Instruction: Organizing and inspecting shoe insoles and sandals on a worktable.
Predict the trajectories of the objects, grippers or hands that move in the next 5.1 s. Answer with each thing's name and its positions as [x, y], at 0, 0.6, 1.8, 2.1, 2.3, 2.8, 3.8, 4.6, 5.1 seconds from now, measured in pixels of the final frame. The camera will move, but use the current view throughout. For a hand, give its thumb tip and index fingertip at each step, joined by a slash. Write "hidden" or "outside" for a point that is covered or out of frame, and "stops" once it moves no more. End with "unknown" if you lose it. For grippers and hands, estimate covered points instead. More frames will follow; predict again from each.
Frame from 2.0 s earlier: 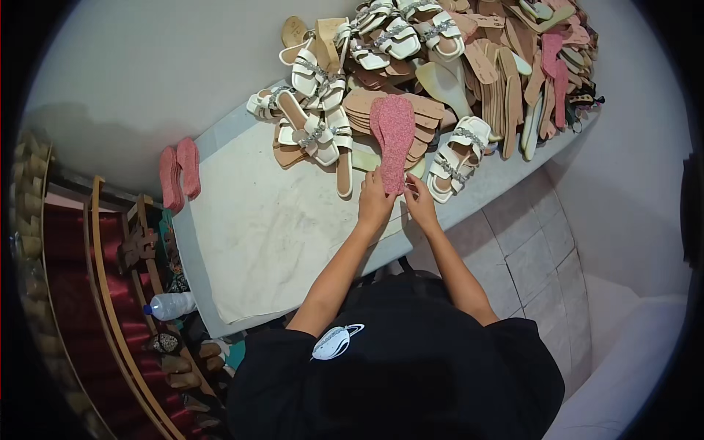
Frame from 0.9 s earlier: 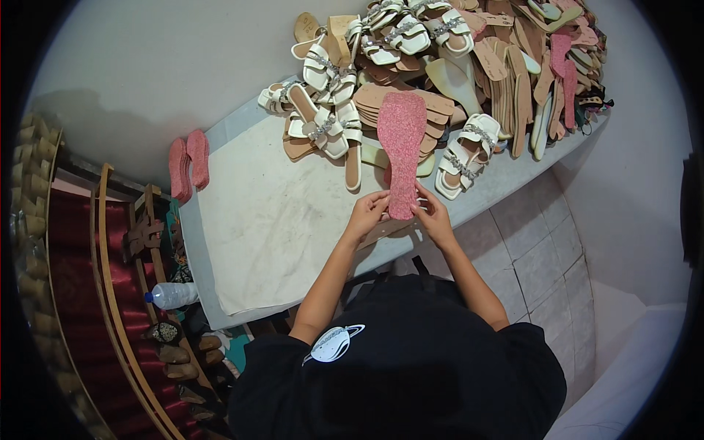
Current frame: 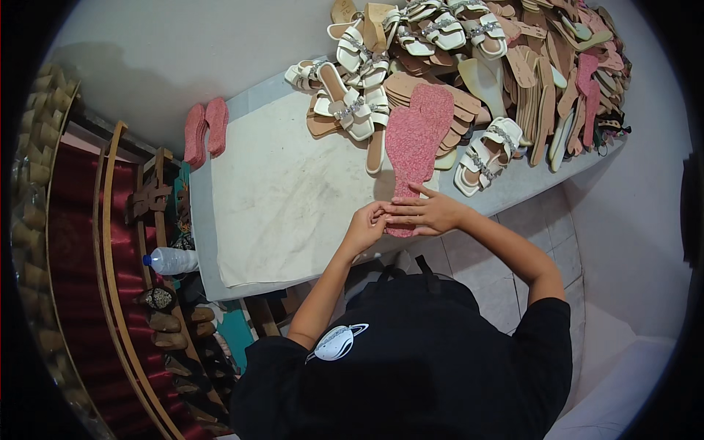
pink speckled insole: [408, 167] [373, 182] [215, 149] [210, 128] [213, 122] stops
left hand: [389, 214]/[394, 206] [360, 227]/[363, 219] [227, 187]/[214, 173] [225, 161]/[210, 150] [224, 150]/[211, 142] [227, 150]/[216, 141] [228, 154]/[220, 143] [296, 184]/[283, 159] [395, 180]/[384, 152]
right hand: [413, 236]/[390, 223] [393, 109]/[392, 91] [232, 173]/[237, 155] [224, 147]/[229, 133] [227, 138]/[230, 126] [235, 139]/[234, 126] [231, 143]/[230, 132] [307, 178]/[304, 165] [412, 180]/[413, 166]

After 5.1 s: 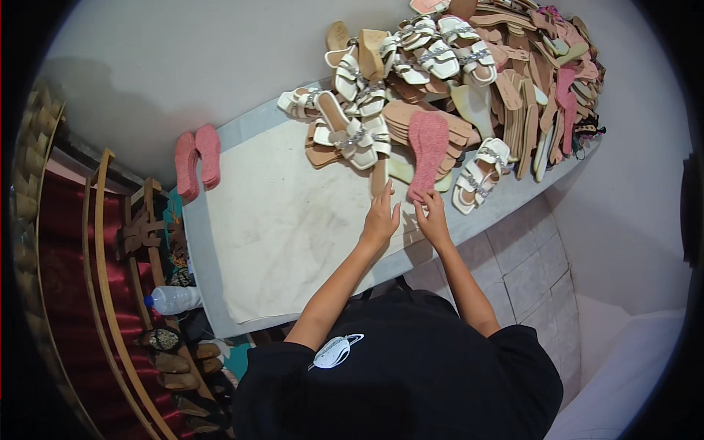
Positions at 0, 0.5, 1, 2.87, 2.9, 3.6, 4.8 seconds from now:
pink speckled insole: [429, 154] [426, 156] [426, 159] [240, 204] [237, 203] [212, 150] [210, 154]
left hand: [399, 206]/[389, 181] [413, 200]/[405, 179] [420, 201]/[412, 190] [251, 249]/[250, 240] [247, 247]/[246, 237] [221, 190]/[202, 178] [229, 190]/[219, 181]
right hand: [416, 205]/[416, 193] [437, 208]/[437, 191] [432, 207]/[435, 192] [261, 230]/[260, 206] [258, 233]/[257, 209] [228, 168]/[228, 155] [235, 186]/[232, 170]

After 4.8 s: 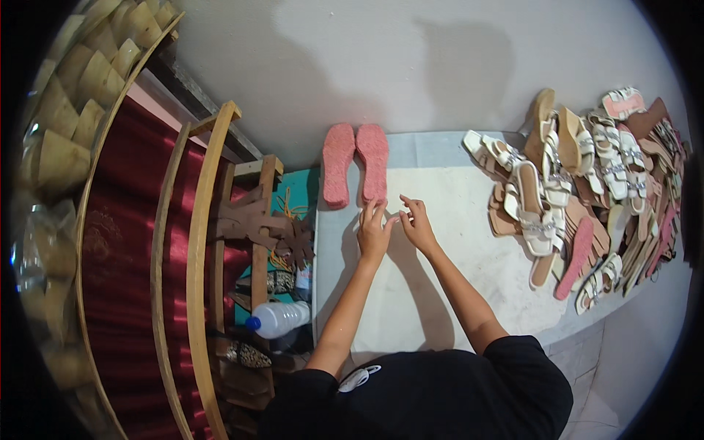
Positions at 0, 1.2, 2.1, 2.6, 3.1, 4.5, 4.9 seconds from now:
pink speckled insole: hidden [579, 261] [572, 284] [537, 305] [469, 294] [374, 158] [373, 159]
left hand: [393, 219]/[383, 203] [553, 288]/[558, 268] [542, 308]/[541, 299] [505, 327]/[505, 316] [447, 324]/[447, 313] [379, 195]/[367, 177] [381, 200]/[367, 180]
right hand: [399, 216]/[400, 197] [555, 296]/[567, 282] [552, 322]/[556, 302] [524, 302]/[525, 276] [489, 229]/[493, 207] [387, 186]/[391, 175] [386, 186]/[388, 175]

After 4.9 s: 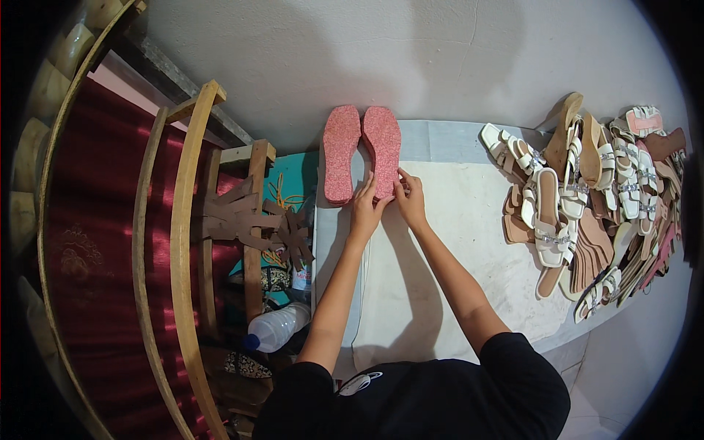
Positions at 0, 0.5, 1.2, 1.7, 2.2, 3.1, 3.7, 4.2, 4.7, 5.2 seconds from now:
stack of pink insoles: hidden hidden hidden [657, 207] [657, 207] [660, 198] [665, 208] [661, 203] [677, 212] [652, 191]
left hand: [389, 198]/[375, 173] [398, 200]/[383, 174] [538, 286]/[548, 267] [604, 283]/[615, 267] [637, 247]/[649, 226] [633, 229]/[648, 213] [632, 225]/[646, 209] unknown
right hand: [396, 181]/[398, 169] [410, 195]/[415, 178] [548, 289]/[553, 276] [606, 280]/[611, 270] [643, 221]/[650, 215] [654, 207]/[660, 199] [660, 219]/[666, 213] [653, 215]/[655, 209] [666, 231]/[670, 226] [639, 233]/[646, 226]

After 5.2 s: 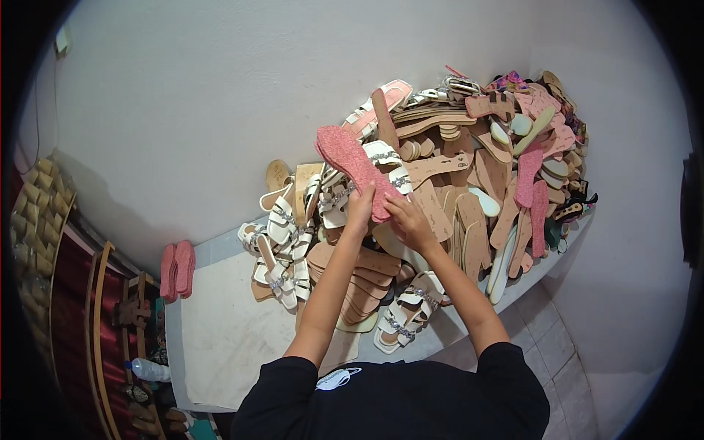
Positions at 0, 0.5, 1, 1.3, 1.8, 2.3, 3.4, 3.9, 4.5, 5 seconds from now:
pink insole with tan underside: [384, 121] [385, 119] [376, 110] [364, 146] [332, 257] [313, 323] [238, 343] [202, 325] [182, 265] [187, 263]
stack of pink insoles: [356, 170] [352, 173] [355, 181] [354, 194] [325, 265] [307, 328] [295, 327] stops
left hand: [371, 182]/[377, 184] [360, 185]/[352, 180] [359, 190]/[361, 186] [348, 195]/[356, 195] [321, 270]/[332, 260] [309, 339]/[314, 327] [238, 363]/[239, 351] [207, 345]/[206, 336] [189, 295]/[176, 276] [197, 293]/[179, 272]
right hand: [393, 220]/[387, 206] [395, 137]/[399, 124] [389, 118]/[389, 111] [385, 149]/[381, 142] [353, 254]/[345, 254] [327, 321]/[336, 304] [252, 366]/[235, 354] [210, 317]/[210, 298] [193, 277]/[196, 263] [199, 273]/[201, 261]

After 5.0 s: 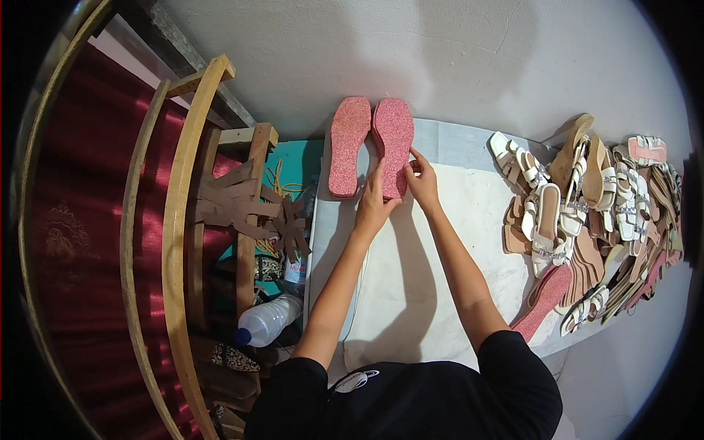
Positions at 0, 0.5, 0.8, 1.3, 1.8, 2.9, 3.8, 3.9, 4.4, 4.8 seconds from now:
pink speckled insole: [543, 300] [543, 300] [543, 300] [541, 300] [536, 298] [544, 311] [504, 315] [496, 311] [415, 279] [400, 216]
left hand: [402, 203]/[383, 161] [402, 204]/[384, 166] [436, 241]/[432, 206] [511, 319]/[517, 300] [512, 317]/[512, 309] [521, 328]/[520, 323] [480, 335]/[477, 329] [467, 334]/[465, 327] [398, 306]/[396, 301] [386, 250]/[385, 243]
right hand: [405, 167]/[409, 149] [406, 170]/[409, 151] [456, 231]/[455, 209] [524, 324]/[532, 310] [516, 322]/[530, 308] [524, 334]/[523, 324] [510, 323]/[516, 301] [481, 351]/[468, 342] [444, 217]/[455, 192] [409, 256]/[410, 241]

